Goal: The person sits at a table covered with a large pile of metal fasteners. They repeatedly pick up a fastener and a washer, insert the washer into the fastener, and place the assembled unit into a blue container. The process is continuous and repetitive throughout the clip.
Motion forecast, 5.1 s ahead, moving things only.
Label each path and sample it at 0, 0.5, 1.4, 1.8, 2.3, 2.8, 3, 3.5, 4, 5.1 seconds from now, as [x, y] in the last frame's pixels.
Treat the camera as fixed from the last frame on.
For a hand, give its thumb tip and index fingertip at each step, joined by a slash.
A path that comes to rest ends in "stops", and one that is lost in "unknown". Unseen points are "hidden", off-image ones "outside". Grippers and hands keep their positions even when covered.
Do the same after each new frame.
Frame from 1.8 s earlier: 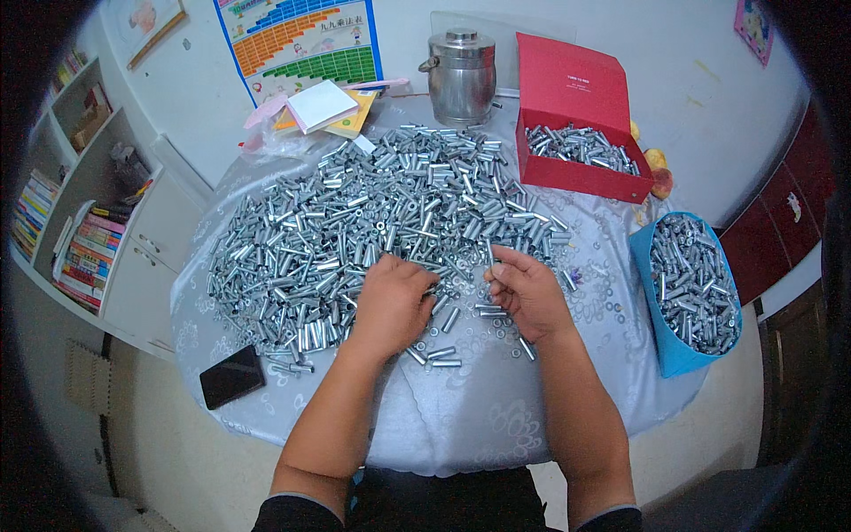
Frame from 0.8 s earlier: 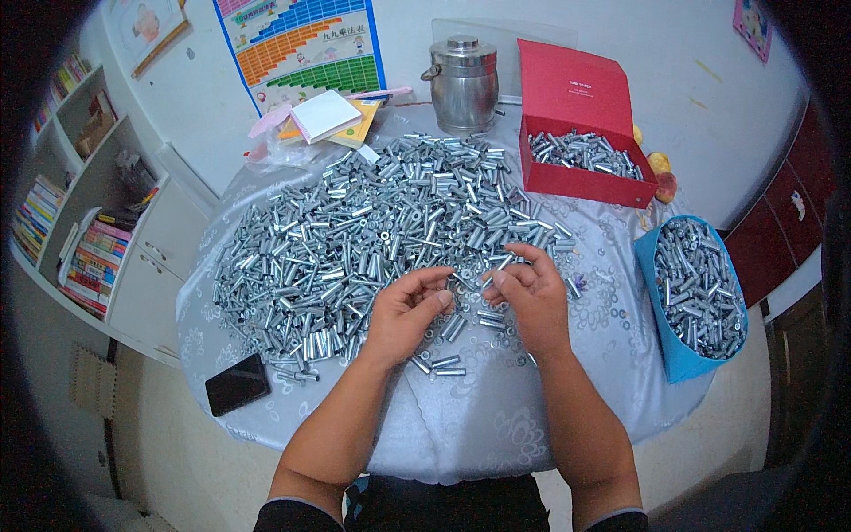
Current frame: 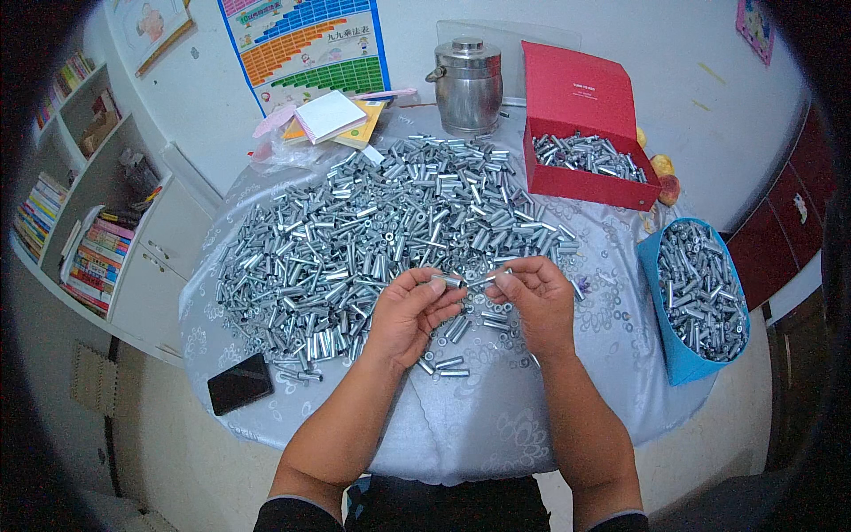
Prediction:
silver threaded bolt: [488, 278] [489, 279] [490, 277] [487, 278] [489, 275] [481, 278] [472, 289] hidden hidden hidden
silver metal anchor sleeve: [449, 281] [456, 283] [457, 283] [454, 280] [465, 287] [454, 289] [463, 295] [455, 286] [433, 278] [440, 280]
left hand: [435, 282]/[440, 274] [448, 289]/[446, 277] [449, 288]/[445, 277] [447, 286]/[444, 276] [461, 299]/[463, 276] [458, 297]/[456, 282] [456, 294]/[456, 282] [433, 279]/[447, 274] [413, 269]/[426, 263] [438, 281]/[442, 266]
right hand: [503, 277]/[506, 267] [500, 279]/[504, 270] [505, 274]/[509, 263] [501, 279]/[503, 269] [510, 273]/[510, 259] [499, 283]/[499, 266] [485, 295]/[483, 279] [478, 303]/[479, 294] [521, 273]/[526, 274] [488, 304]/[491, 296]

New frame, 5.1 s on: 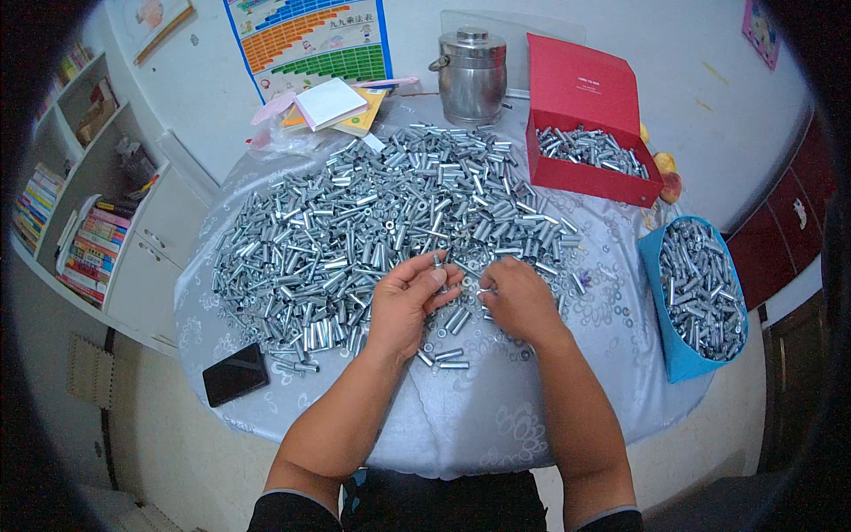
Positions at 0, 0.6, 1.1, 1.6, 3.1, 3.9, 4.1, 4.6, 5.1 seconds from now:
silver metal anchor sleeve: [440, 270] [442, 269] [468, 290] [473, 294] [472, 292] [468, 279] [470, 277] [456, 265] [465, 271]
left hand: [439, 271]/[443, 256] [443, 276]/[446, 257] [465, 302]/[469, 278] [466, 307]/[469, 286] [466, 304]/[470, 285] [457, 289]/[463, 275] [455, 288]/[461, 272] [443, 277]/[449, 266] [448, 282]/[453, 271]
right hand: [488, 296]/[492, 288] [491, 294]/[490, 287] [494, 278]/[491, 281] [489, 282]/[488, 291] [490, 278]/[487, 276] [493, 280]/[491, 272] [492, 282]/[491, 271] [504, 287]/[504, 279] [503, 285]/[507, 279]

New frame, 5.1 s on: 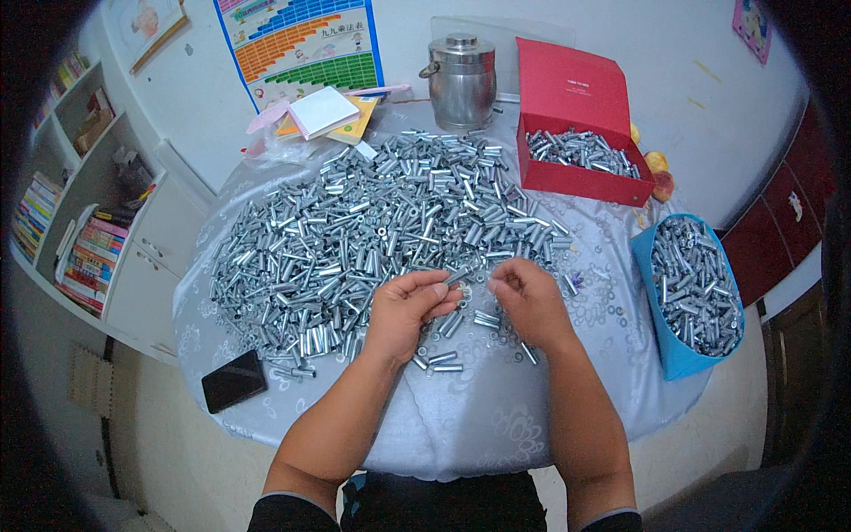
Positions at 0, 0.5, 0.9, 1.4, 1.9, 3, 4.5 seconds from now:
silver metal anchor sleeve: [457, 275] [465, 281] [465, 283] stops
small silver hex nut: hidden [484, 272] [484, 277] [484, 278] [486, 279] [480, 285] [486, 290]
right hand: [496, 288]/[500, 282] [488, 281]/[490, 270] [489, 281]/[489, 275] [492, 271]/[488, 277] [489, 277]/[486, 282] [489, 273]/[488, 294] [487, 275]/[482, 285]

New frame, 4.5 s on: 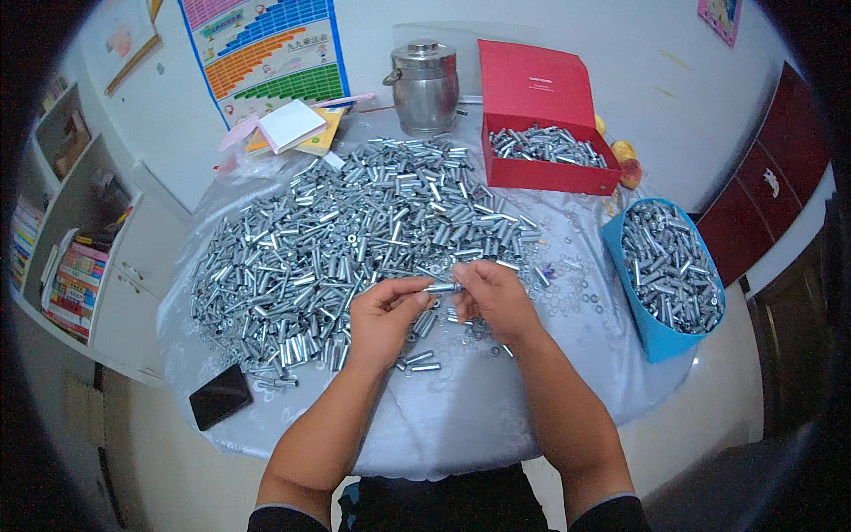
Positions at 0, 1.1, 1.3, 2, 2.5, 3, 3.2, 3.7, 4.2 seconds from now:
silver metal anchor sleeve: [440, 287] [613, 297] [666, 275] hidden hidden hidden hidden hidden hidden
small silver hex nut: [457, 287] [627, 302] hidden hidden hidden hidden hidden hidden hidden
silver threaded bolt: hidden hidden hidden [371, 268] [417, 283] [405, 271] [407, 269] [409, 268] [418, 271]
silver metal anchor sleeve: hidden hidden hidden hidden hidden hidden hidden [455, 242] [447, 258]
left hand: [421, 294]/[424, 280] [597, 290]/[600, 284] [591, 276]/[597, 274] [366, 270]/[370, 264] [409, 291]/[409, 276] [396, 281]/[396, 276] [394, 280]/[394, 275] [397, 280]/[397, 273] [406, 282]/[407, 274]
right hand: [457, 272]/[453, 283] [629, 305]/[624, 298] [675, 294]/[670, 287] [441, 278]/[446, 269] [435, 296]/[438, 290] [472, 258]/[473, 245] [470, 251]/[470, 233] [457, 252]/[459, 234] [453, 259]/[451, 250]

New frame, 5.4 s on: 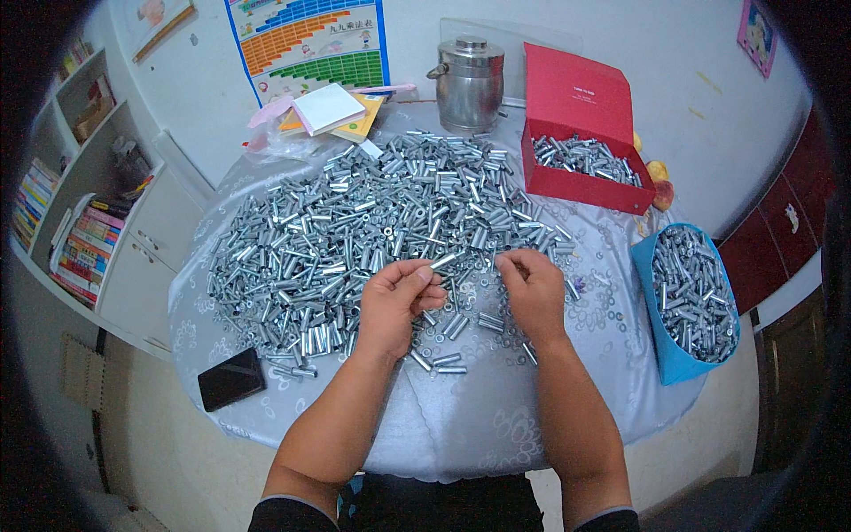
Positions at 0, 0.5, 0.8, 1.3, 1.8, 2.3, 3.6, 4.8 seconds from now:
silver metal anchor sleeve: [443, 262] [434, 266] [439, 266] [454, 275] [454, 273] [457, 277] [446, 267] [462, 281]
left hand: [426, 273]/[432, 266] [420, 273]/[423, 267] [421, 274]/[425, 268] [434, 278]/[442, 273] [432, 277]/[440, 274] [435, 280]/[444, 277] [422, 274]/[434, 272] [439, 285]/[449, 282]
right hand: [502, 263]/[503, 264] [471, 289]/[475, 283] [471, 283]/[477, 278] [481, 265]/[476, 266] [481, 263]/[475, 262] [484, 262]/[474, 264] [488, 290]/[490, 283] [492, 267]/[483, 274]

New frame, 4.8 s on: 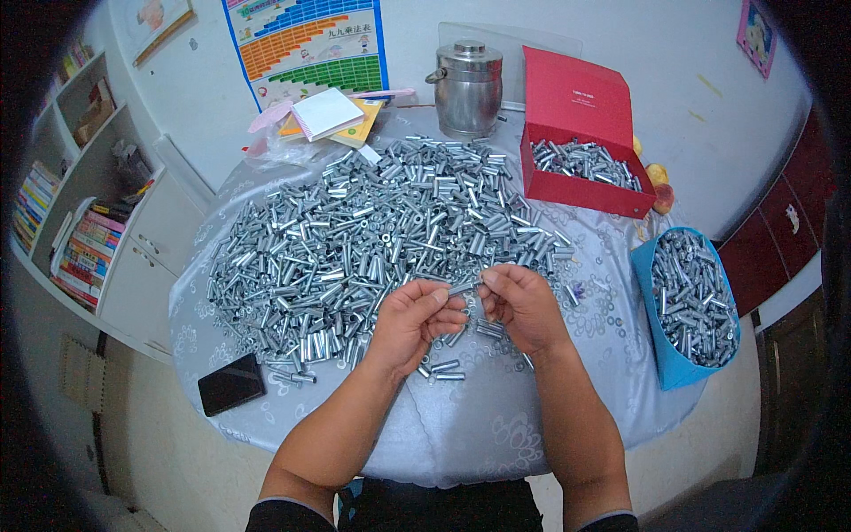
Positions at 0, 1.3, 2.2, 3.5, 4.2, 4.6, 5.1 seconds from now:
silver metal anchor sleeve: [460, 287] [441, 273] [456, 288] [459, 291] [456, 291] [457, 290] [518, 312]
small silver hex nut: hidden hidden [478, 278] [481, 286] [478, 289] [475, 289] [540, 312]
left hand: [438, 292]/[448, 289] [421, 281]/[429, 279] [434, 290]/[442, 287] [437, 291]/[445, 288] [434, 290]/[443, 288] [436, 291]/[444, 288] [500, 317]/[505, 305]
right hand: [491, 273]/[482, 280] [484, 291]/[490, 284] [485, 287]/[484, 276] [481, 288]/[480, 296] [485, 280]/[483, 294] [481, 285]/[479, 291] [543, 317]/[538, 307]

